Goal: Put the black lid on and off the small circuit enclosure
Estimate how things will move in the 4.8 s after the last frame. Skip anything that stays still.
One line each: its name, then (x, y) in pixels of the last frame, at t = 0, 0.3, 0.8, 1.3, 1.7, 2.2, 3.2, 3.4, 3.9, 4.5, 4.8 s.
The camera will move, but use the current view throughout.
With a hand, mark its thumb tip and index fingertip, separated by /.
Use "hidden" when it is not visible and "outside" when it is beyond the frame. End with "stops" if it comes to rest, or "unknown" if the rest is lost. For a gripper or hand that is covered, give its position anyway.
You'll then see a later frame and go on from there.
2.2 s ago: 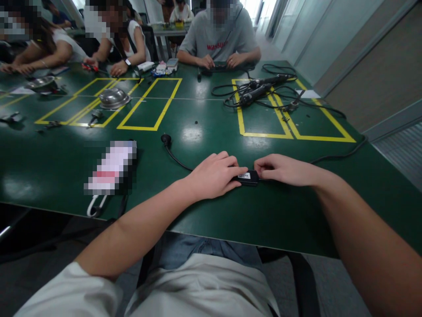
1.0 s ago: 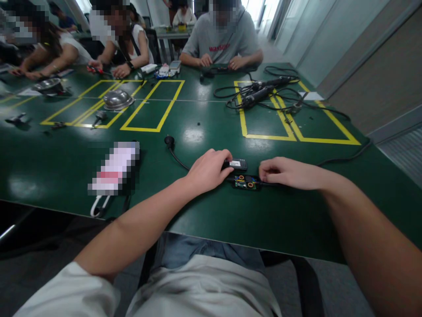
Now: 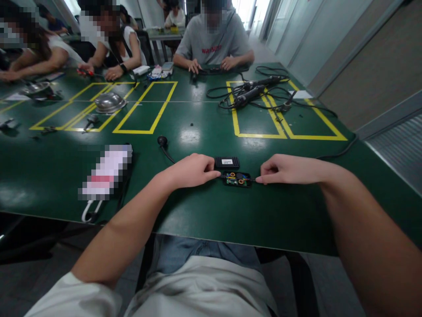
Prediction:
black plastic lid with white label: (227, 163) (226, 163) (240, 175) (239, 170) (223, 162) stops
left hand: (218, 175)/(207, 178) (223, 166)/(228, 159) (232, 180)/(241, 175) (231, 173)/(238, 168) (224, 168)/(216, 168) (224, 169)/(211, 176) (227, 175)/(213, 175) (193, 157)/(185, 153) (126, 170)/(100, 151) (120, 169)/(91, 151) (127, 172)/(103, 155)

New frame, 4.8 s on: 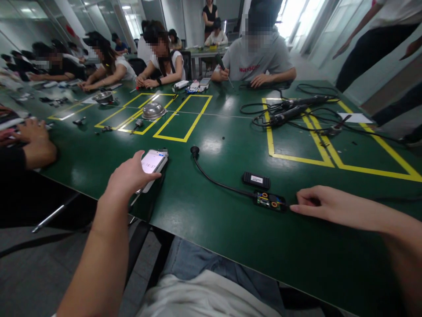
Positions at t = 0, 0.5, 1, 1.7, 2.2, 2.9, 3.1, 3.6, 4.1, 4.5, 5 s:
black plastic lid with white label: (256, 180) (256, 180) (269, 199) (255, 177) (257, 177) (255, 180) (257, 184) (268, 177) (271, 201) (258, 179) (256, 179)
left hand: (159, 173)/(143, 154) (250, 182)/(258, 172) (263, 205)/(272, 194) (252, 179)/(250, 168) (249, 191)/(237, 195) (252, 182)/(257, 176) (255, 182)/(260, 180) (260, 184)/(271, 173) (264, 203)/(277, 197) (249, 178)/(250, 171) (247, 184)/(236, 192)
right hand: (280, 208)/(309, 214) (279, 208)/(307, 214) (280, 210)/(298, 211) (279, 205)/(301, 212) (278, 205)/(306, 210) (282, 204)/(302, 208) (282, 205)/(299, 208) (284, 214)/(296, 210) (288, 215)/(297, 212) (282, 211)/(300, 213) (283, 208)/(304, 211)

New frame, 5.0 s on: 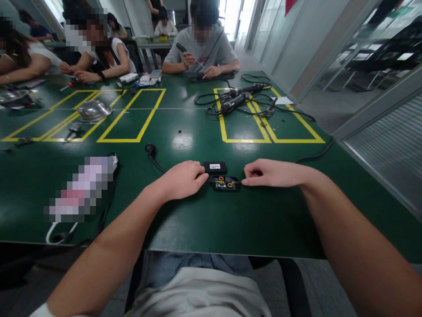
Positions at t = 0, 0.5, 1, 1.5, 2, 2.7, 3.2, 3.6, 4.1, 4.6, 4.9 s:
black plastic lid with white label: (215, 167) (215, 167) (221, 164) (227, 182) (215, 168) (215, 167) (223, 162) (228, 182) (215, 167) stops
left hand: (207, 174)/(200, 185) (207, 178)/(200, 185) (215, 170)/(222, 163) (222, 189)/(230, 181) (209, 170)/(207, 166) (209, 174)/(202, 171) (218, 169)/(224, 157) (223, 189)/(230, 180) (209, 171)/(211, 166) (211, 169)/(199, 177) (211, 173)/(200, 179)
right hand: (236, 189)/(254, 186) (235, 190)/(254, 186) (246, 185)/(251, 183) (247, 187)/(249, 185) (238, 188)/(253, 187) (237, 189)/(254, 187) (248, 183)/(251, 183) (249, 187)/(250, 186) (243, 187)/(251, 188) (239, 188)/(254, 189) (238, 189)/(252, 190)

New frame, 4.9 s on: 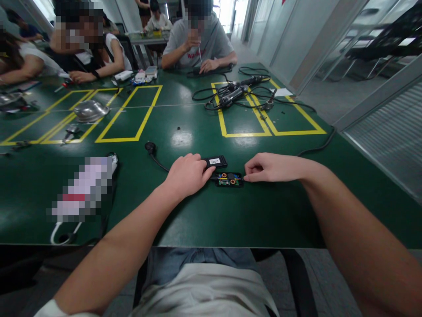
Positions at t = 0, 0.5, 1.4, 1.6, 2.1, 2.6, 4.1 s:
left hand: (212, 169)/(201, 175) (220, 168)/(224, 157) (212, 167)/(215, 159) (214, 167)/(206, 171) (217, 172)/(203, 182) (211, 164)/(216, 160) (215, 170)/(220, 156)
right hand: (240, 183)/(254, 184) (244, 174)/(251, 176) (240, 181)/(252, 182) (237, 182)/(257, 182) (237, 183)/(260, 181) (240, 179)/(255, 179) (245, 183)/(256, 184)

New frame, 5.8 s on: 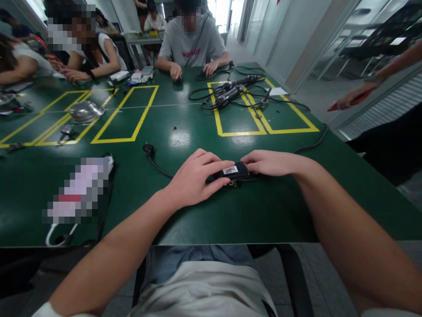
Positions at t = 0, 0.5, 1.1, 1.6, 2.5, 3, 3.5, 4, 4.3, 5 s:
black plastic lid with white label: (231, 171) (232, 179) (226, 166) (212, 163) (214, 162) (223, 170) (222, 175) (209, 161) stops
left hand: (228, 179)/(232, 168) (227, 187)/(234, 178) (222, 173)/(225, 164) (207, 169)/(196, 180) (212, 166)/(215, 161) (221, 178)/(227, 171) (220, 182)/(225, 173) (206, 165)/(205, 156) (208, 168)/(196, 179) (207, 165)/(207, 158)
right hand: (242, 174)/(249, 177) (244, 181)/(253, 181) (244, 185)/(254, 184) (241, 185)/(255, 184) (235, 183)/(253, 180) (232, 178)/(247, 177) (232, 180)/(248, 178) (232, 180)/(250, 178) (232, 179)/(253, 178) (231, 178)/(251, 175)

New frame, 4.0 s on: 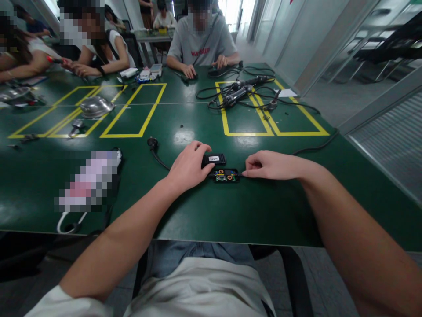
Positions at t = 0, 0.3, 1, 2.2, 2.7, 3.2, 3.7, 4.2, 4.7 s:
black plastic lid with white label: (214, 159) (213, 160) (215, 159) (227, 174) (228, 166) (218, 161) (218, 161) (232, 169) (230, 172)
left hand: (210, 163)/(210, 154) (213, 166)/(199, 177) (212, 164)/(212, 156) (221, 180)/(226, 173) (221, 169)/(226, 162) (211, 165)/(198, 175) (213, 164)/(204, 163) (223, 174)/(232, 169) (223, 180)/(233, 167)

